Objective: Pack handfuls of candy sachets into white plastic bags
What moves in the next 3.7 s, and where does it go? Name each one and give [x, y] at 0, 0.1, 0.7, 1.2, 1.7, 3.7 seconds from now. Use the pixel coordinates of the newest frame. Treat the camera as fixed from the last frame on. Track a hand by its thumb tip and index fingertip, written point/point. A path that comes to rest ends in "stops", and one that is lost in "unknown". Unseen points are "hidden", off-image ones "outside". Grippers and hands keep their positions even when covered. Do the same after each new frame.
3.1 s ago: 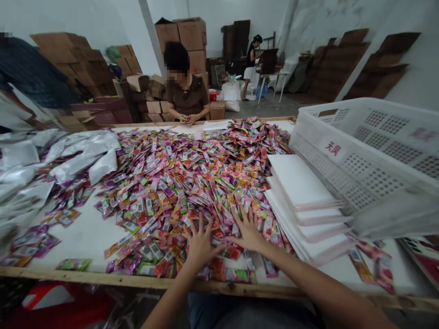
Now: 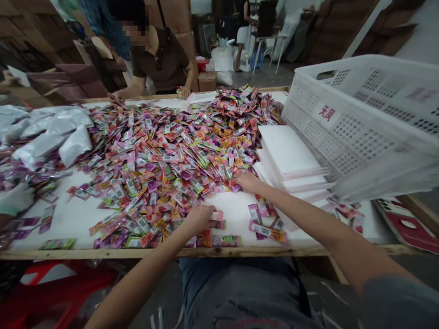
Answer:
handful of purple candy sachets: [237, 184] [236, 187] [273, 203] [275, 212] [249, 214] [231, 161]
handful of pink and orange candy sachets: [216, 217] [218, 220] [176, 192] [175, 199] [199, 186] [225, 189]
left hand: [213, 220]/[213, 212] [212, 223]/[214, 220] [181, 200]/[182, 187] [180, 201]/[184, 195] [192, 188]/[198, 185] [227, 194]/[229, 192]
right hand: [243, 184]/[236, 184] [242, 185]/[236, 187] [267, 211]/[266, 209] [273, 219]/[270, 218] [249, 221]/[254, 220] [227, 168]/[232, 168]

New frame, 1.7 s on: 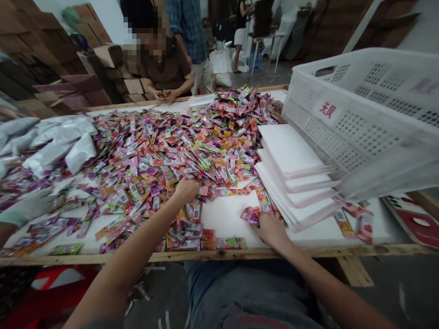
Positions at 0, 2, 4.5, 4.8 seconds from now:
handful of purple candy sachets: [252, 216] [232, 163] [244, 170] [230, 176]
handful of pink and orange candy sachets: [201, 189] [227, 191] [203, 137] [214, 155]
left hand: [194, 191]/[200, 188] [228, 196]/[230, 194] [209, 150]/[207, 147] [208, 158]/[209, 155]
right hand: [253, 223]/[257, 222] [228, 170]/[233, 169] [232, 175]/[236, 175] [228, 181]/[230, 174]

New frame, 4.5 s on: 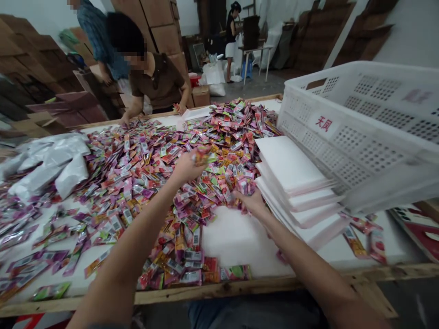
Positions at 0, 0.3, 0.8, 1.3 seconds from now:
handful of purple candy sachets: [245, 187] [230, 192] [241, 218] [243, 166]
handful of pink and orange candy sachets: [200, 156] [212, 171] [199, 170] [223, 180]
left hand: [207, 169]/[204, 166] [206, 175]/[208, 172] [207, 175]/[200, 165] [229, 183]/[222, 177]
right hand: [233, 193]/[237, 193] [228, 198]/[230, 190] [241, 225]/[243, 224] [246, 175]/[245, 167]

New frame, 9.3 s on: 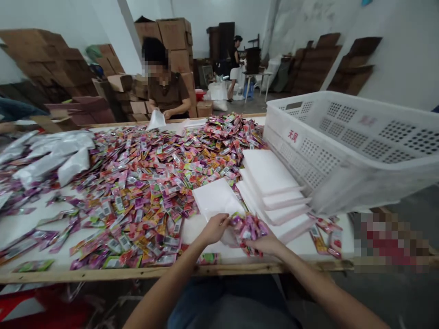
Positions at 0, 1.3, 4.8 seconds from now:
white plastic bag: [218, 206] [204, 198] [225, 207]
handful of purple candy sachets: [249, 229] [231, 216] hidden
left hand: [229, 219]/[233, 227] [225, 213]/[230, 213] [242, 241]/[242, 251]
right hand: [244, 241]/[243, 232] [229, 222]/[231, 215] unknown

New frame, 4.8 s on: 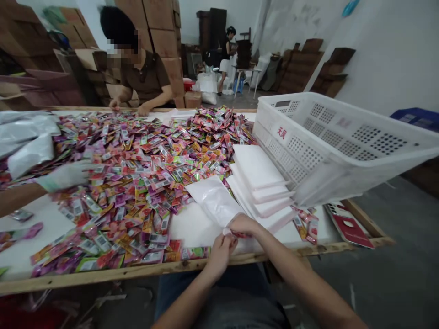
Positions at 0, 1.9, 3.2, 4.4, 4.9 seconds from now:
white plastic bag: [216, 202] [228, 191] [216, 227] [218, 235] [215, 238]
left hand: [233, 234]/[232, 244] [229, 219]/[233, 221] [221, 261]/[220, 266] [210, 261]/[212, 262] [193, 277]/[209, 266]

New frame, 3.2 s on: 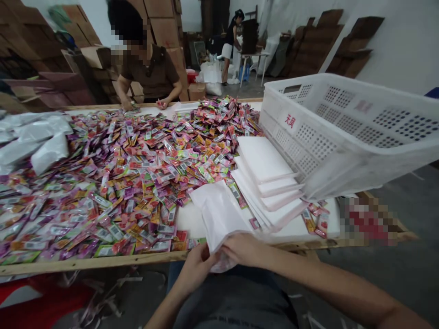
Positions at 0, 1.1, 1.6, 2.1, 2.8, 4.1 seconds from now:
white plastic bag: [219, 218] [222, 225] [219, 228] [219, 217] [163, 164] [82, 119]
left hand: [223, 250]/[223, 255] [213, 250]/[216, 251] [198, 264]/[212, 254] [200, 235]/[196, 248] [130, 175]/[148, 172] [186, 191]/[181, 186]
right hand: [222, 254]/[220, 252] [266, 289]/[269, 298] [251, 247]/[233, 249] [237, 226]/[244, 236] [245, 212]/[250, 224] [219, 183]/[218, 182]

